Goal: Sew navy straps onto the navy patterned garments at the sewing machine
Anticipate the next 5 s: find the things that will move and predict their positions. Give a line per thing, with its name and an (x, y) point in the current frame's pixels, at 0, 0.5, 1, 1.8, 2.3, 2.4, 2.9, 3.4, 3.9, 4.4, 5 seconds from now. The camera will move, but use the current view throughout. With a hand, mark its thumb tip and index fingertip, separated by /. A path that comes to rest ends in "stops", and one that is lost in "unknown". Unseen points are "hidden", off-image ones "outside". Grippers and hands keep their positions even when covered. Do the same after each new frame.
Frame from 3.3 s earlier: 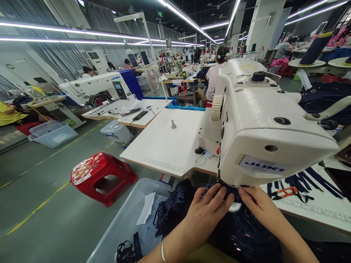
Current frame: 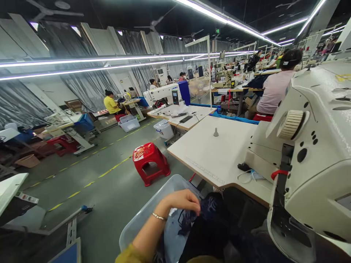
navy patterned garment: (247, 237) outside outside outside outside outside outside outside outside outside outside
long navy strap: (202, 212) (191, 188) (264, 233) (292, 251) outside outside outside (303, 260) (303, 260) outside outside
left hand: (204, 213)/(198, 217) (177, 173)/(178, 173) (260, 219)/(258, 226) (290, 262)/outside outside outside outside (295, 255)/outside outside outside outside

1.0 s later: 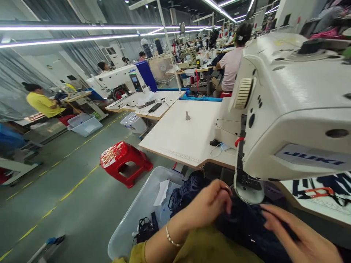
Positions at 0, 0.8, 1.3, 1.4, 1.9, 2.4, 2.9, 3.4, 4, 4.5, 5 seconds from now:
navy patterned garment: (250, 228) (256, 227) (265, 232) (265, 232) (257, 225) (253, 234) (255, 237) (258, 233) (261, 218) (260, 226) (262, 227)
long navy strap: (230, 199) (250, 203) (269, 208) (267, 210) (259, 210) (257, 206) (257, 206) (261, 210) (252, 218) (251, 209) (252, 216)
left hand: (226, 189)/(226, 194) (249, 211)/(248, 213) (259, 216)/(258, 210) (260, 217)/(258, 214) (253, 212)/(257, 213) (252, 205)/(252, 213) (253, 218)/(257, 217) (258, 217)/(259, 214) (249, 217)/(248, 219) (252, 219)/(251, 214) (254, 227)/(256, 224)
right hand: (266, 221)/(260, 210) (262, 216)/(250, 201) (284, 209)/(277, 206) (285, 209)/(277, 207) (266, 222)/(260, 214) (272, 220)/(264, 210) (267, 217)/(258, 207) (270, 217)/(261, 209) (264, 228)/(251, 221) (255, 211)/(248, 209) (259, 214)/(251, 211)

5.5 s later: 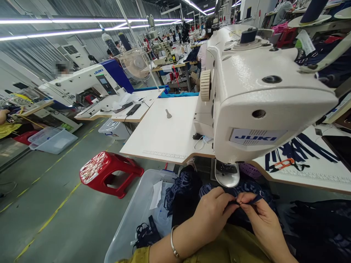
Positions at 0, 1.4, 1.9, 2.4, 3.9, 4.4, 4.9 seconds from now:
navy patterned garment: (244, 205) (237, 206) (242, 201) (242, 204) (239, 184) (238, 198) (238, 209)
long navy strap: (236, 201) (228, 174) hidden hidden hidden hidden hidden
left hand: (238, 206)/(236, 203) (231, 195)/(235, 184) (233, 188)/(234, 176) (236, 187)/(232, 170) (234, 191)/(226, 171) unknown
right hand: (241, 201)/(241, 203) (232, 171)/(236, 169) (235, 161)/(230, 160) (234, 157)/(230, 158) (233, 158)/(231, 154) unknown

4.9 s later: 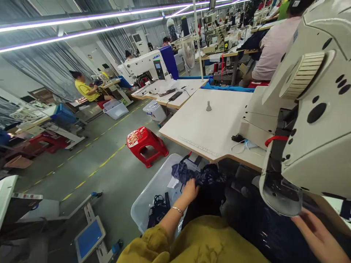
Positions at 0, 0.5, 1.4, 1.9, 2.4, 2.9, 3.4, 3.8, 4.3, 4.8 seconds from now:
navy patterned garment: (269, 234) (280, 233) (290, 228) (296, 239) (288, 234) (289, 236) (290, 237) (288, 235) (285, 232) (296, 233)
left hand: (199, 180)/(196, 176) (254, 214)/(252, 226) (298, 232)/(289, 242) (275, 211)/(279, 200) (270, 209)/(285, 197) (273, 208)/(285, 193) (273, 208)/(284, 193) (275, 208)/(278, 190) (275, 208)/(283, 193) (235, 176)/(238, 179)
right hand: (289, 214)/(284, 208) (297, 235)/(291, 232) (290, 237)/(278, 226) (298, 198)/(302, 204) (300, 197)/(287, 182) (298, 191)/(283, 186) (297, 191)/(283, 189) (295, 190)/(283, 189) (293, 205)/(286, 202) outside/(335, 232)

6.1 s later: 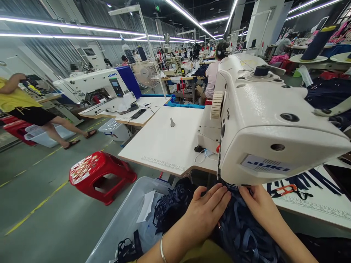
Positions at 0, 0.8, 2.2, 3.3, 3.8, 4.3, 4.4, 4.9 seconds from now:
navy patterned garment: (240, 226) (244, 222) (248, 232) (246, 228) (251, 225) stops
left hand: (218, 206)/(230, 195) (221, 206)/(230, 192) (233, 217)/(242, 207) (231, 215)/(241, 204) (239, 216)/(241, 198) (243, 214)/(240, 194) (244, 216)/(240, 195) (245, 212)/(240, 193)
right hand: (240, 184)/(241, 188) (268, 177)/(271, 180) (245, 182)/(250, 185) (239, 183)/(240, 182) (238, 181)/(233, 179) (232, 178)/(230, 179) (231, 177)/(231, 177) (235, 174)/(226, 167)

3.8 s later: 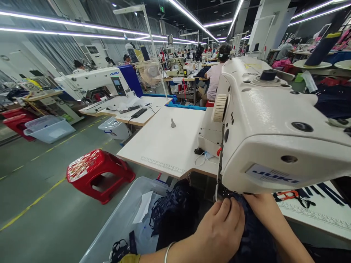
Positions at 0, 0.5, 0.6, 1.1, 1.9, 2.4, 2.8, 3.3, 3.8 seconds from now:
left hand: (239, 224)/(242, 205) (244, 223)/(241, 201) (245, 224)/(241, 202) (246, 220)/(241, 199) (246, 217)/(240, 199) (245, 219)/(236, 198) (245, 224)/(239, 201) (245, 219)/(239, 198) (245, 219)/(239, 198)
right hand: (239, 186)/(234, 184) (232, 183)/(231, 184) (232, 183)/(231, 182) (236, 179)/(227, 172) (236, 179)/(230, 172) (235, 179)/(230, 169) (239, 182)/(232, 177) (236, 179)/(229, 174) (236, 181)/(230, 174)

